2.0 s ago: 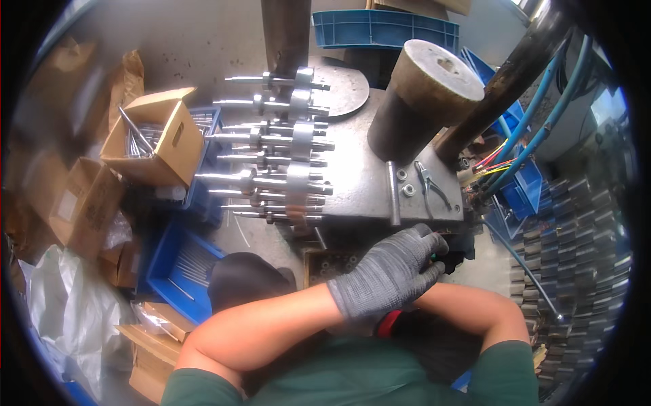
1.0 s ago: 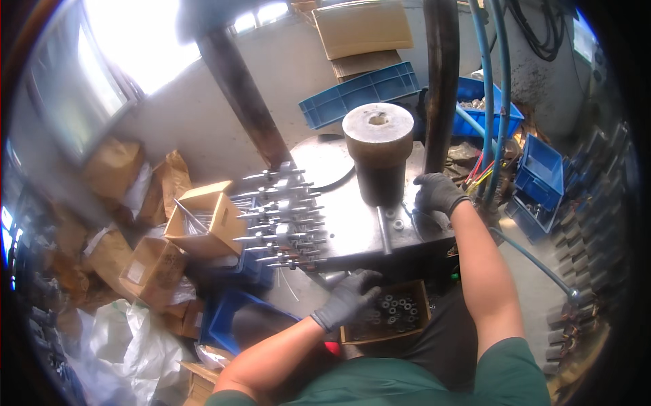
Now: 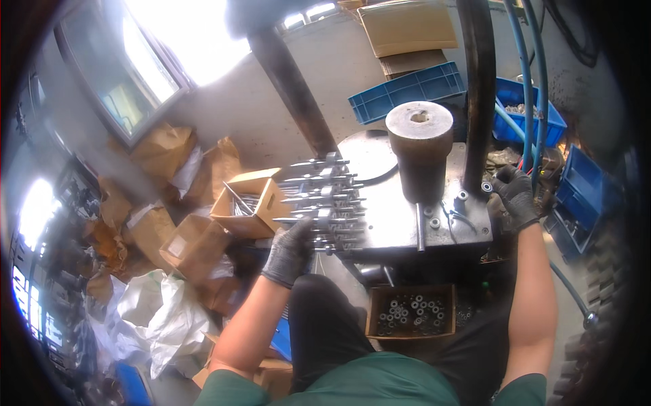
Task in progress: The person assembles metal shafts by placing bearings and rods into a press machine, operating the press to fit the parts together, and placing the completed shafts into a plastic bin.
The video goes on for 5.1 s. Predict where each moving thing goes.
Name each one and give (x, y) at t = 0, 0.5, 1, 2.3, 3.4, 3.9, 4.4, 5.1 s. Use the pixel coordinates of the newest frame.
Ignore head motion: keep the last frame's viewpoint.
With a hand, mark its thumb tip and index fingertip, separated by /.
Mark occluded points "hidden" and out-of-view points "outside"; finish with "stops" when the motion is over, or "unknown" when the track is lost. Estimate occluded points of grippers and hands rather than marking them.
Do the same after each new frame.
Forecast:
steel shaft with rotor and bearing: (317, 219) (399, 235) (393, 225) (415, 222) (423, 81) (428, 81) stops
blue press lever with ball knob: (568, 286) (568, 286) (568, 286) (568, 286) (568, 286) (555, 270) (545, 289) (544, 288)
small steel bearing sleeve: hidden hidden (492, 185) (434, 115) (434, 115) (434, 115) hidden hidden
left hand: (310, 217)/(312, 216) (405, 238)/(401, 230) (402, 228)/(397, 218) (432, 244)/(440, 242) (440, 101)/(427, 83) (443, 92)/(430, 72) stops
right hand: (492, 180)/(496, 178) (492, 186)/(495, 183) (483, 192)/(490, 186) (469, 138)/(471, 126) (473, 263)/(475, 253) (560, 315)/(565, 295) (530, 362)/(538, 354) (534, 354)/(540, 351)

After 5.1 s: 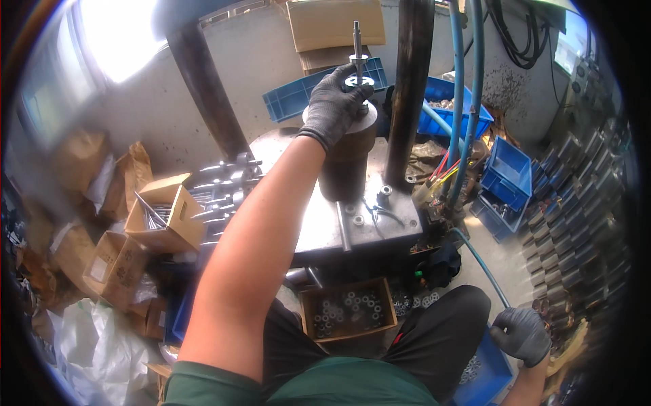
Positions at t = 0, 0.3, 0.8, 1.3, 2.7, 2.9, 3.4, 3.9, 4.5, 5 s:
blue press lever with ball knob: (487, 271) (486, 270) (488, 270) (487, 270) (503, 234) (510, 215) (491, 273) (491, 267) (496, 252) (505, 197)
left hand: (373, 89)/(357, 69) (375, 88)/(357, 69) (376, 89)/(358, 70) (374, 89)/(356, 71) (370, 91)/(361, 82) (377, 92)/(365, 83) (375, 89)/(360, 81) stops
right hand: (493, 332)/(498, 327) (493, 331)/(499, 328) (495, 329)/(500, 325) (496, 328)/(501, 324) (545, 211)/(546, 197) (543, 165)/(544, 149) (499, 332)/(501, 328) (503, 322)/(502, 312) (526, 274)/(528, 259) (529, 111)/(526, 108)

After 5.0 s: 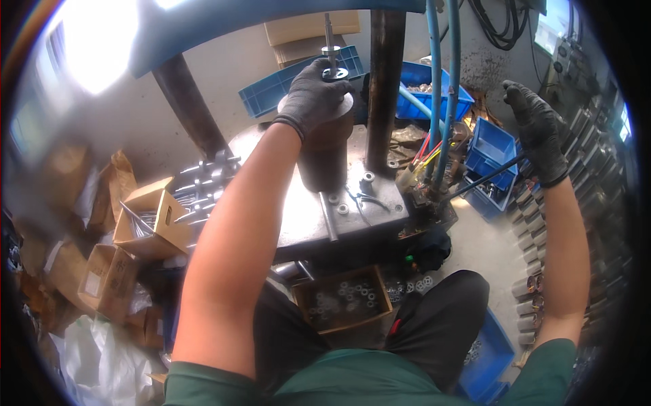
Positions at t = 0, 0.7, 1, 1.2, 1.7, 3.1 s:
steel shaft with rotor and bearing: (333, 64) (380, 268) (424, 303) (467, 304) hidden hidden
blue press lever with ball knob: (490, 177) (495, 237) stops
left hand: (347, 85)/(334, 68) (384, 297)/(391, 266) (387, 322)/(396, 295) (363, 288)/(371, 269) (348, 264)/(345, 242) (230, 229)/(230, 239)
right hand: (508, 90)/(506, 88) (483, 286)/(491, 267) (403, 304)/(407, 279) (470, 302)/(462, 290) (484, 390)/(478, 387) (388, 241)/(382, 233)

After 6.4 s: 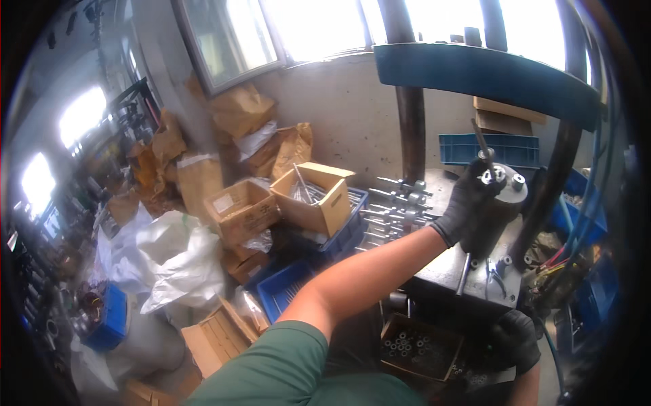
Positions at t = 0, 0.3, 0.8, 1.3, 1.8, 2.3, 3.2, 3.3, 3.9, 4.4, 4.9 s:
steel shaft with rotor and bearing: (488, 167) (495, 146) (516, 150) (519, 153) stops
blue press lever with ball knob: (554, 357) (554, 357) (554, 357) (554, 345) (542, 364) (540, 368) (571, 328) (577, 320) (542, 366) stops
left hand: (505, 182)/(492, 159) (512, 163)/(504, 143) (522, 183)/(525, 161) (525, 169)/(523, 148) (523, 178)/(527, 153) (527, 172)/(525, 148) (530, 167)/(522, 157) stops
right hand: (496, 331)/(501, 329) (486, 334)/(490, 329) (479, 337)/(481, 328) (531, 385)/(545, 366) outside outside unknown

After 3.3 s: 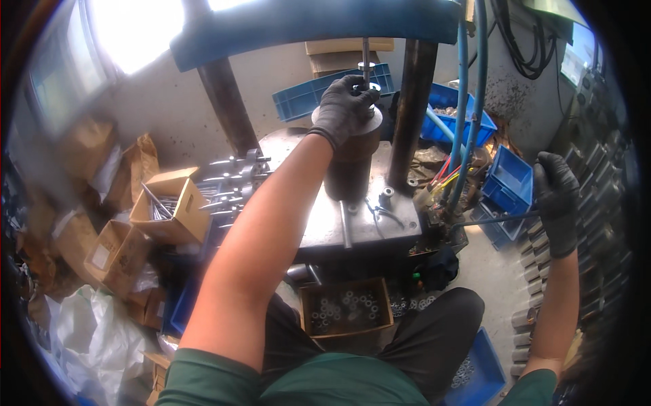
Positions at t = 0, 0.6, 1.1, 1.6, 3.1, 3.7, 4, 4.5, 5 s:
steel shaft with rotor and bearing: (366, 80) (366, 79) (366, 79) (367, 81) (372, 243) (428, 313) (502, 347) outside hidden
blue press lever with ball knob: (500, 219) (485, 272) (486, 269) (485, 270) (514, 271) stops
left hand: (379, 91)/(368, 85) (380, 91)/(366, 84) (380, 92)/(367, 85) (381, 93)/(368, 86) (382, 253)/(383, 238) (382, 309)/(386, 291) (369, 295)/(374, 278) (362, 293)/(366, 277) (360, 295)/(368, 278)
right hand: (539, 171)/(540, 160) (491, 331)/(492, 325) (497, 321)/(495, 313) (498, 320)/(495, 312) (517, 225)/(526, 209) (431, 304)/(422, 294) (510, 338)/(503, 335) outside (475, 404)/(476, 405)

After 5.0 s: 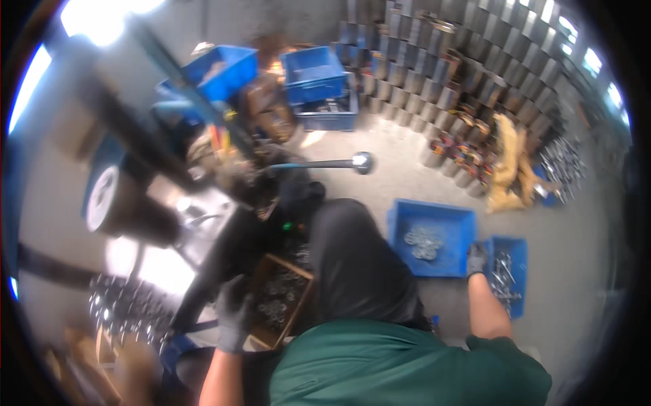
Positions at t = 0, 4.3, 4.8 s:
left hand: (247, 297)/(239, 279) (214, 252)/(220, 255) (205, 276)/(212, 281)

